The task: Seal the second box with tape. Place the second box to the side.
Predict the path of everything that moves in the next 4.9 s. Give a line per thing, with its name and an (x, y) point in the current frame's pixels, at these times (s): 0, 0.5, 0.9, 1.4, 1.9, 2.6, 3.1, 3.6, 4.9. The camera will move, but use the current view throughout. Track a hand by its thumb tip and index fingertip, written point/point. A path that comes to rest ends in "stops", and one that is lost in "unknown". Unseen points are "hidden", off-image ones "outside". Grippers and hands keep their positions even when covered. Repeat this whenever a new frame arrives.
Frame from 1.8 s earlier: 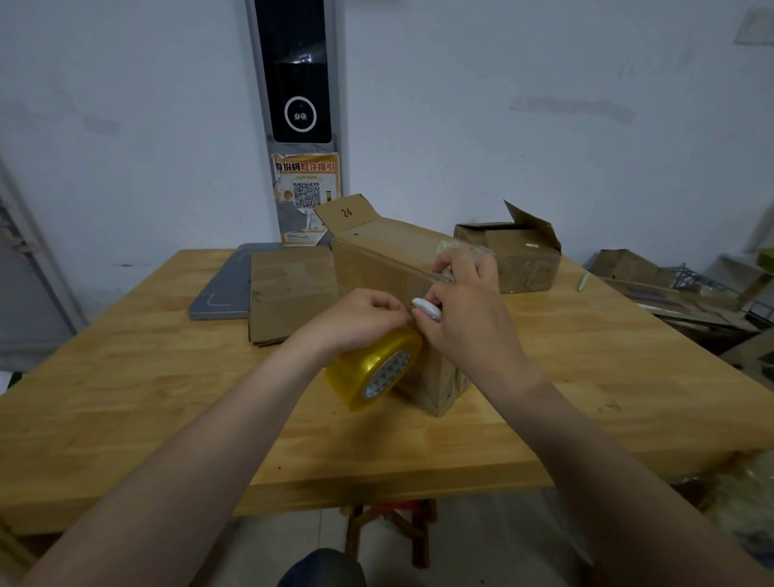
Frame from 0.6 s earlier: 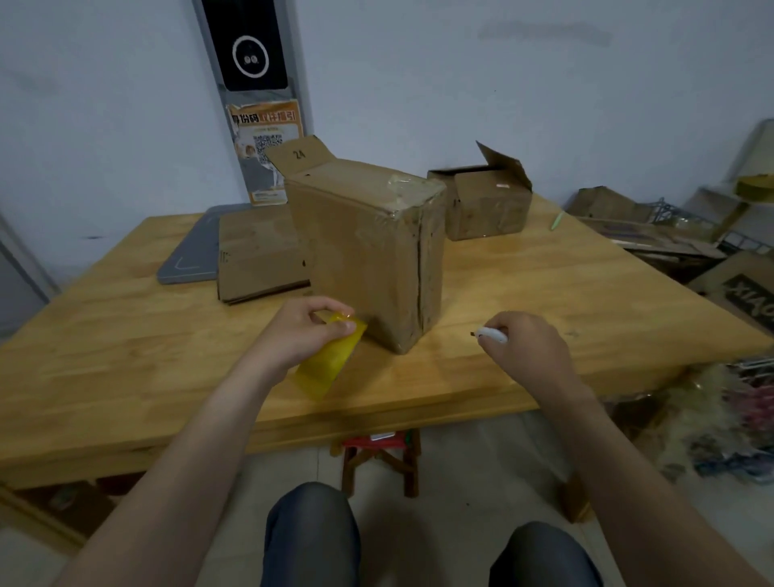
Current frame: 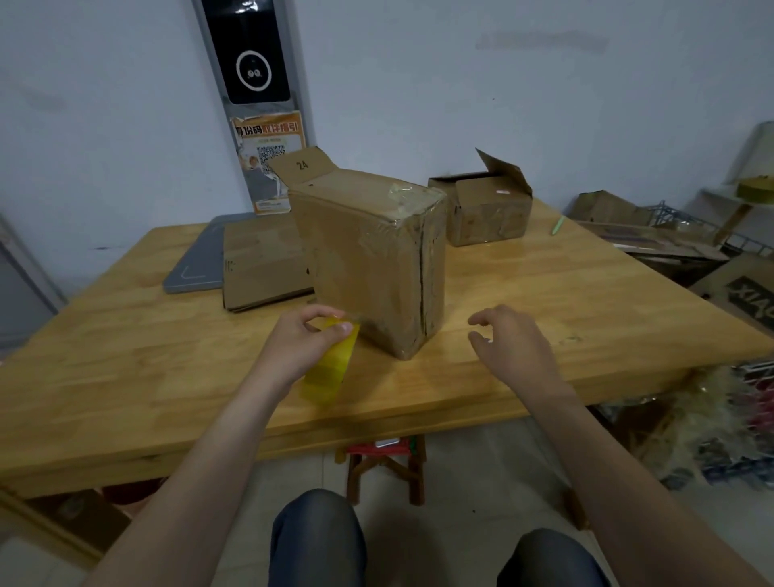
yellow packing tape roll: (329, 362) (314, 377) (306, 377) (305, 382) (309, 382) (318, 382) (316, 391) (189, 366) (179, 366)
left hand: (353, 319)/(351, 315) (314, 347)/(321, 328) (297, 347)/(292, 315) (300, 333)/(304, 323) (312, 332)/(307, 320) (316, 335)/(309, 325) (324, 356)/(315, 339) (204, 385)/(211, 353) (398, 224)/(381, 190)
right hand: (471, 331)/(469, 319) (312, 335)/(321, 297) (306, 338)/(303, 336) (308, 350)/(303, 347) (322, 345)/(308, 283) (324, 339)/(315, 298) (321, 350)/(320, 327) (299, 360)/(300, 326) (397, 226)/(400, 194)

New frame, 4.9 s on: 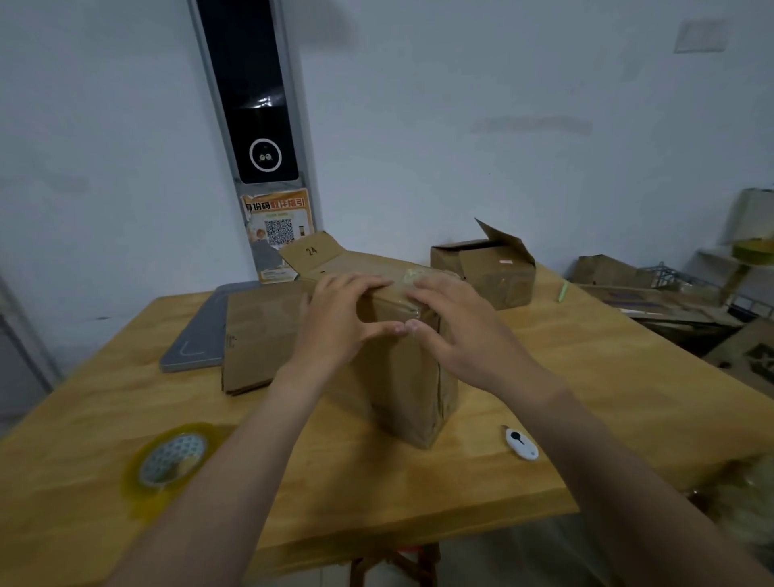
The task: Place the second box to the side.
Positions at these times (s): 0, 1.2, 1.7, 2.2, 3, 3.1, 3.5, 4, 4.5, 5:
narrow cardboard box marked 24: (385, 339) (386, 340) (376, 247) (402, 404) (416, 348) (420, 306) (424, 252) (459, 261) stops
left hand: (410, 319)/(389, 279) (357, 308)/(342, 308) (378, 309)/(320, 240) (342, 331)/(354, 324) (415, 316)/(396, 292) (418, 283)/(401, 264) (428, 228)/(422, 219) (458, 231)/(447, 235) (458, 252)/(441, 242) (367, 311)/(357, 287)
right hand: (408, 321)/(409, 285) (394, 298)/(419, 250) (416, 302)/(456, 172) (424, 339)/(414, 329) (419, 329)/(423, 304) (421, 286)/(434, 261) (438, 226)/(447, 217) (474, 236)/(477, 231) (464, 272)/(477, 243) (414, 314)/(411, 285)

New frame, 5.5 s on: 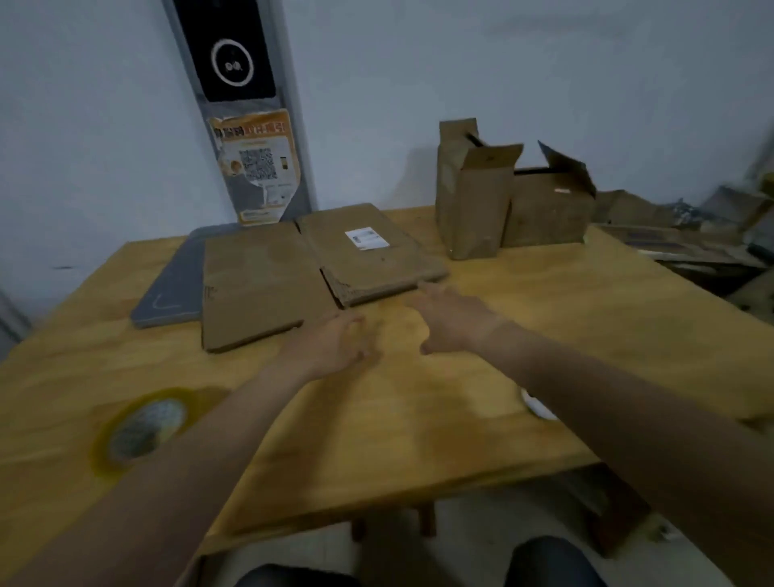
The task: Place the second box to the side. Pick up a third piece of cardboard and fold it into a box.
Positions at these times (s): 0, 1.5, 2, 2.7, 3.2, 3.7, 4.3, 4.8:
large foldable cardboard box with white label: (314, 269) (314, 269) (320, 269) (324, 287) (325, 287) (304, 241) (338, 231) (377, 250)
left hand: (371, 353)/(363, 317) (329, 333)/(320, 303) (312, 321)/(291, 291) (267, 261)/(267, 265) (236, 214)/(240, 222) (191, 148)/(148, 119) (174, 252)/(114, 231) (200, 248)/(214, 250)
right hand: (420, 351)/(410, 304) (412, 330)/(413, 302) (368, 307)/(356, 284) (365, 332)/(365, 298) (379, 232)/(386, 242) (407, 131)/(401, 157) (484, 154)/(481, 156) (536, 194)/(518, 199)

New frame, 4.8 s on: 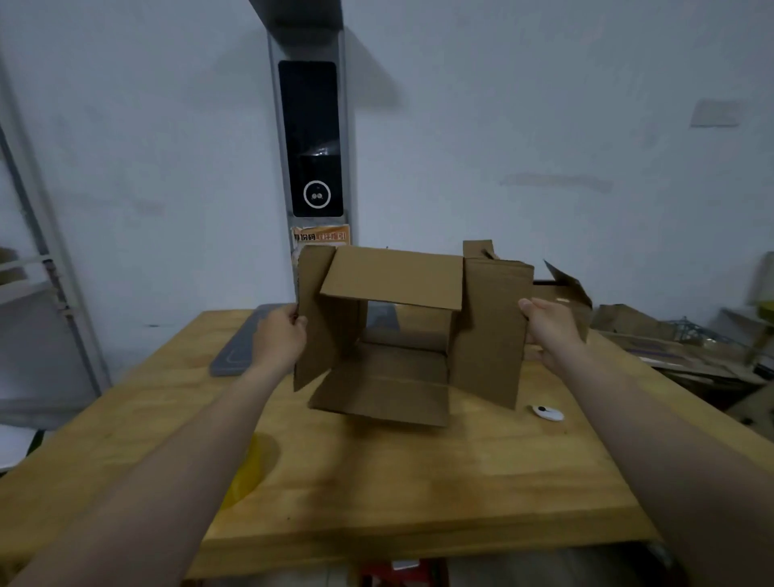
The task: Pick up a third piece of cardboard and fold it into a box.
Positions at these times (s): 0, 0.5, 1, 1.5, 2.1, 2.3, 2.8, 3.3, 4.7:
large foldable cardboard box with white label: (409, 333) (431, 358) (429, 365) (426, 339) (425, 331) (425, 331) (424, 304) (429, 298) (394, 345)
left hand: (299, 315)/(305, 317) (296, 351)/(306, 353) (306, 345)/(314, 355) (305, 320)/(313, 330) (303, 323)/(308, 333) (296, 329)/(302, 339) (293, 301)/(312, 303) (283, 292)/(293, 286) (308, 325)/(310, 336)
right hand: (523, 300)/(512, 302) (547, 332)/(540, 338) (478, 370)/(493, 315) (431, 445)/(429, 345) (429, 369)/(432, 295) (421, 356)/(418, 302) (416, 314)/(408, 276) (421, 277)/(394, 249) (376, 341)/(395, 294)

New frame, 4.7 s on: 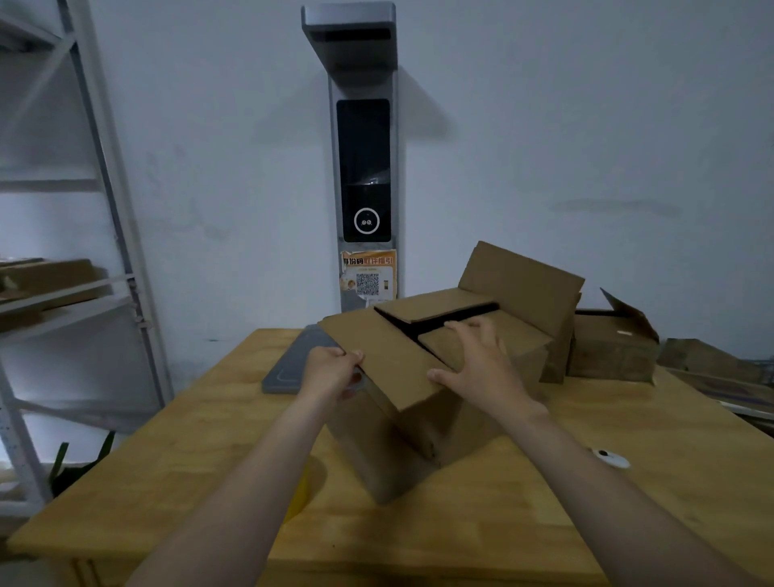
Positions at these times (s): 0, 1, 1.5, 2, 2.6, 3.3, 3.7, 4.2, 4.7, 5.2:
large foldable cardboard box with white label: (445, 375) (437, 374) (442, 366) (444, 373) (436, 384) (441, 388) (450, 388) (447, 387) (463, 413) (472, 424)
left hand: (360, 350)/(361, 361) (422, 335)/(422, 305) (456, 381)/(442, 339) (401, 385)/(420, 344) (379, 381)/(401, 350) (331, 331)/(309, 314) (375, 319)/(387, 315) (418, 340)/(397, 314) (427, 358)/(421, 357) (443, 373)/(435, 374)
right hand: (427, 370)/(446, 322) (423, 367)/(434, 347) (506, 306)/(519, 289) (500, 327)/(487, 321) (450, 349)/(451, 354) (473, 344)/(473, 346) (518, 318)/(533, 301) (482, 323)/(465, 340) (501, 337)/(478, 362) (466, 369)/(465, 383)

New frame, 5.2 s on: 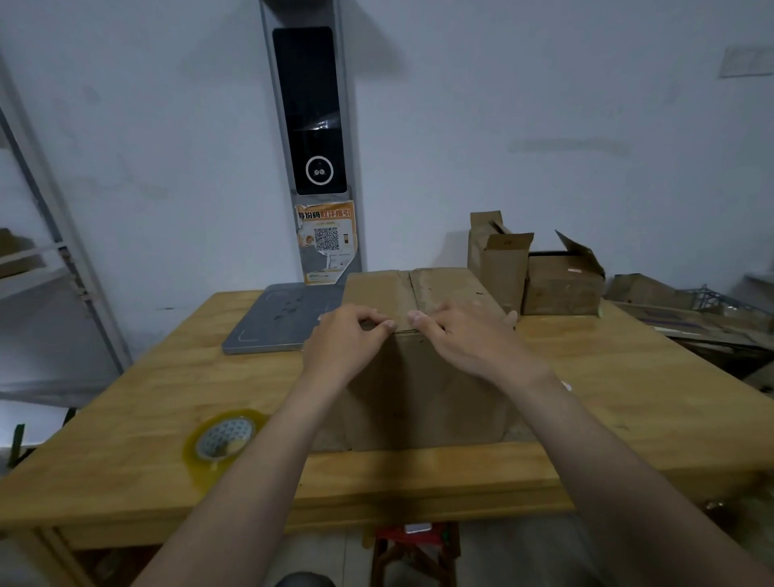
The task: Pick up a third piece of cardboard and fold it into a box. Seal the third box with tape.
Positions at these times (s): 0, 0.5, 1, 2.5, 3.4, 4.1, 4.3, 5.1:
yellow packing tape roll: (226, 445) (226, 445) (244, 407) (384, 296) (384, 296) (390, 273) (400, 253) (409, 219)
large foldable cardboard box with white label: (423, 361) (424, 360) (422, 364) (410, 362) (420, 424) (419, 383) stops
left hand: (393, 316)/(387, 317) (289, 397)/(270, 372) (260, 418)/(247, 407) (341, 248)/(343, 257) (379, 357)/(331, 291) (393, 310)/(372, 273) (410, 279)/(387, 256) (373, 197)/(391, 207)
right hand: (413, 308)/(417, 324) (370, 336)/(425, 312) (353, 344)/(392, 320) (335, 348)/(407, 312) (459, 385)/(429, 317) (414, 319)/(433, 255) (415, 248)/(441, 219) (426, 199)/(424, 140)

